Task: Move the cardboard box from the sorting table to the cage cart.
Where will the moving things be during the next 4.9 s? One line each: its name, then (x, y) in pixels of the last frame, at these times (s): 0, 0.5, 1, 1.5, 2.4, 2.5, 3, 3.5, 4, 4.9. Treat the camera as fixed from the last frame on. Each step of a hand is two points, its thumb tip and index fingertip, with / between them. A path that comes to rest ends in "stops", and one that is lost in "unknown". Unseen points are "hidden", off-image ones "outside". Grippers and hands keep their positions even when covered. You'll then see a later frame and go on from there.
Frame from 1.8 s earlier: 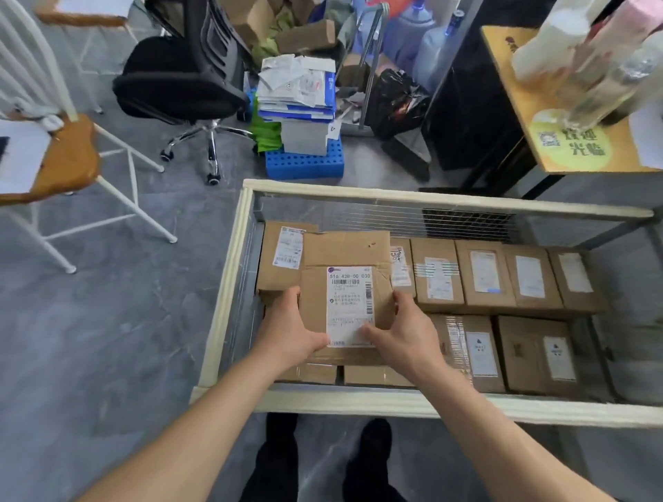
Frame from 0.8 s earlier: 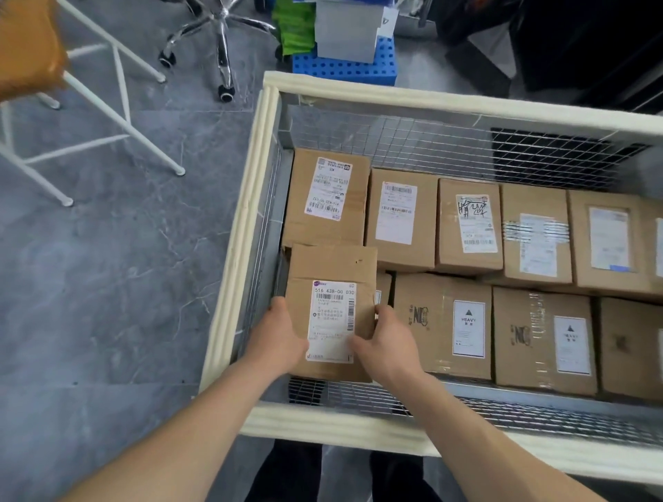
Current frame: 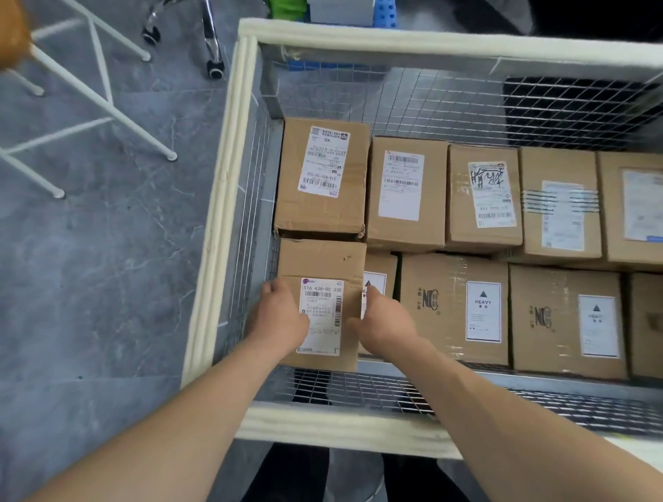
cardboard box with purple-logo label: (320, 304) (341, 309) stops
left hand: (300, 316)/(277, 280) (439, 299)/(396, 230) unknown
right hand: (355, 318)/(364, 296) (481, 303)/(497, 278) unknown

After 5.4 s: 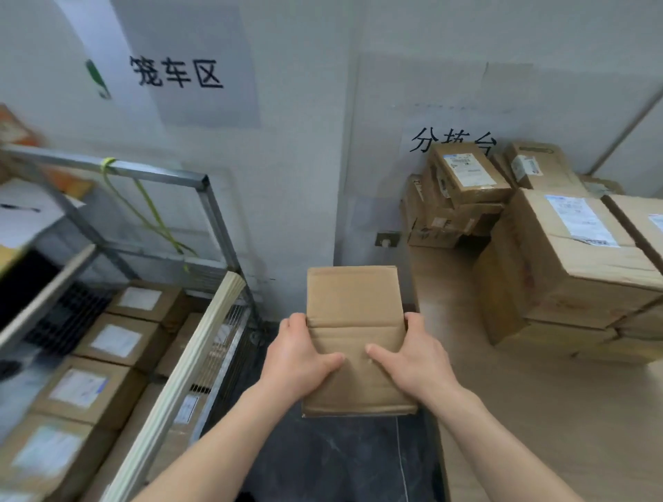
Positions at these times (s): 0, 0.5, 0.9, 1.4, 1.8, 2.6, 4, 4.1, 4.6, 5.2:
plain cardboard box: (356, 338) (113, 408) outside outside outside outside outside outside hidden hidden
left hand: (345, 353)/(310, 322) (127, 429)/(88, 399) outside outside outside outside outside outside (83, 373)/(57, 320) (397, 299)/(366, 248)
right hand: (367, 344)/(400, 316) (150, 407)/(191, 353) outside outside outside outside outside outside (106, 362)/(154, 315) (426, 294)/(453, 251)

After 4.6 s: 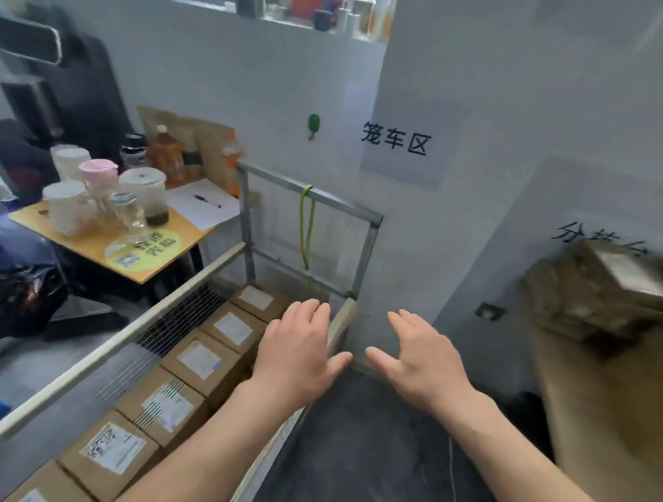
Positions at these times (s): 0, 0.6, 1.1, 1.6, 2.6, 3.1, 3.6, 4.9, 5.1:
cardboard box with blue-marked label: hidden outside outside outside outside outside outside (385, 331) (301, 322)
left hand: (355, 346)/(330, 300) (622, 370)/(582, 317) outside outside outside outside outside/(621, 482) (370, 362)/(340, 315) (283, 358)/(252, 312)
right hand: (367, 343)/(389, 318) (644, 375)/outside outside outside outside outside outside (418, 356)/(411, 328) (324, 343)/(331, 313)

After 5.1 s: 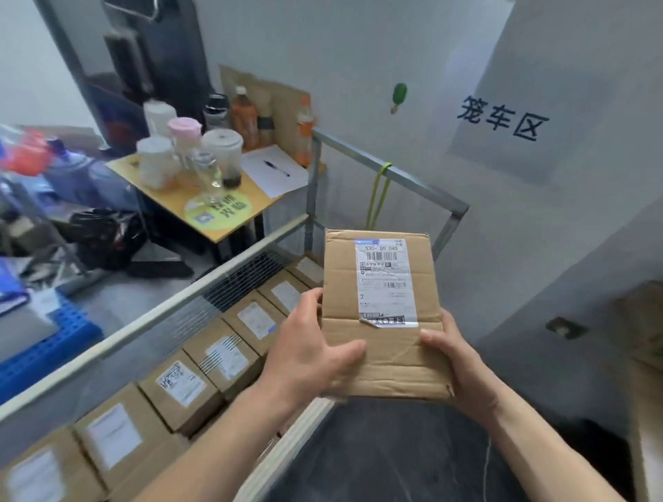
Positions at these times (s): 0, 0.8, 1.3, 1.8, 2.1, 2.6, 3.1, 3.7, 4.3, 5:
cardboard box with blue-marked label: (384, 314) (204, 345) (218, 383) (232, 420) (234, 433) (239, 440) (236, 441) (238, 448) (238, 448) hidden
left hand: (365, 349)/(336, 295) (180, 385)/(149, 364) (183, 428)/(153, 418) (189, 469)/(167, 457) (207, 472)/(183, 459) (218, 471)/(193, 466) (212, 476)/(185, 457) (209, 426)/(178, 404) (264, 344)/(240, 308) (474, 339)/(450, 286)
right hand: (415, 343)/(411, 308) (232, 349)/(229, 335) (238, 381)/(233, 358) (243, 417)/(241, 393) (245, 428)/(240, 402) (253, 434)/(249, 414) (246, 431)/(239, 403) (231, 399)/(226, 380) (282, 330)/(288, 302) (511, 339)/(535, 302)

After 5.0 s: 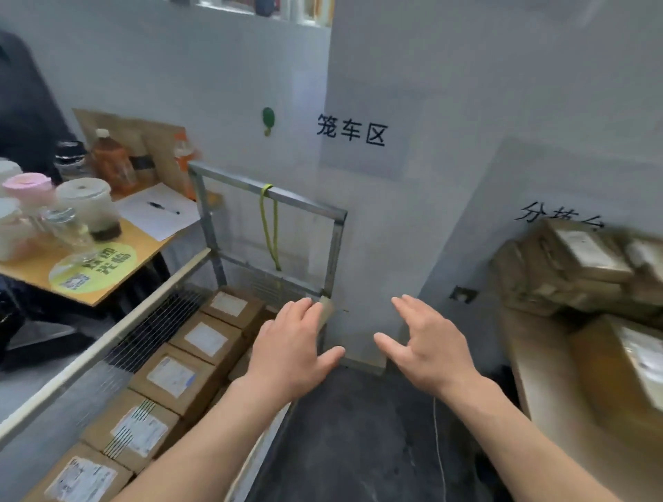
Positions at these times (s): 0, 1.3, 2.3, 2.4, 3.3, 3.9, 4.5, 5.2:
cardboard box with yellow tape: (625, 375) (625, 375) (636, 385) (635, 385) (606, 411) (565, 424) (440, 361) (258, 316)
left hand: (345, 340)/(321, 296) (660, 369)/(631, 325) (636, 359)/(618, 330) (638, 361)/(617, 332) (617, 395)/(613, 366) (583, 425)/(556, 390) (438, 371)/(414, 338) (228, 332)/(207, 307)
right hand: (376, 331)/(394, 291) outside (662, 375)/outside (662, 374)/outside (646, 418)/outside (627, 445)/(621, 450) (492, 378)/(479, 359) (274, 319)/(283, 300)

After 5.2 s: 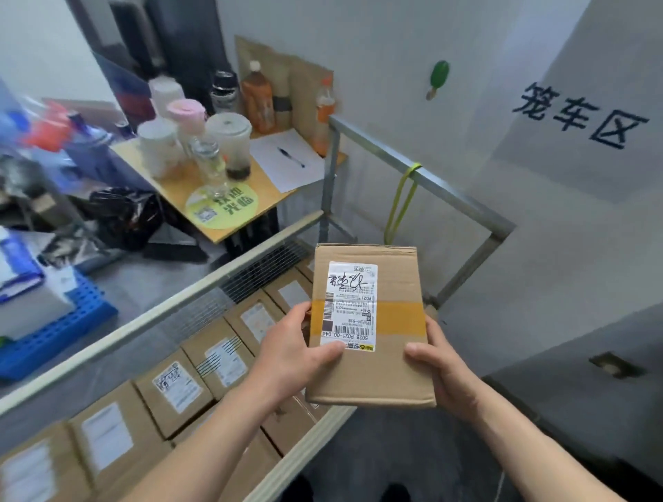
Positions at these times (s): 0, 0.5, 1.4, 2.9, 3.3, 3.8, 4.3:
cardboard box with yellow tape: (369, 324) (315, 312) (290, 370) (277, 405) (284, 409) stops
left hand: (341, 346)/(326, 308) (272, 335)/(241, 314) (259, 401)/(242, 389) (265, 427)/(247, 416) (266, 382)/(243, 370) (312, 296)/(280, 274) (407, 279)/(379, 240)
right hand: (400, 353)/(402, 316) (346, 317)/(334, 299) (309, 364)/(303, 351) (287, 389)/(292, 363) (290, 359)/(289, 338) (338, 289)/(343, 276) (439, 281)/(454, 257)

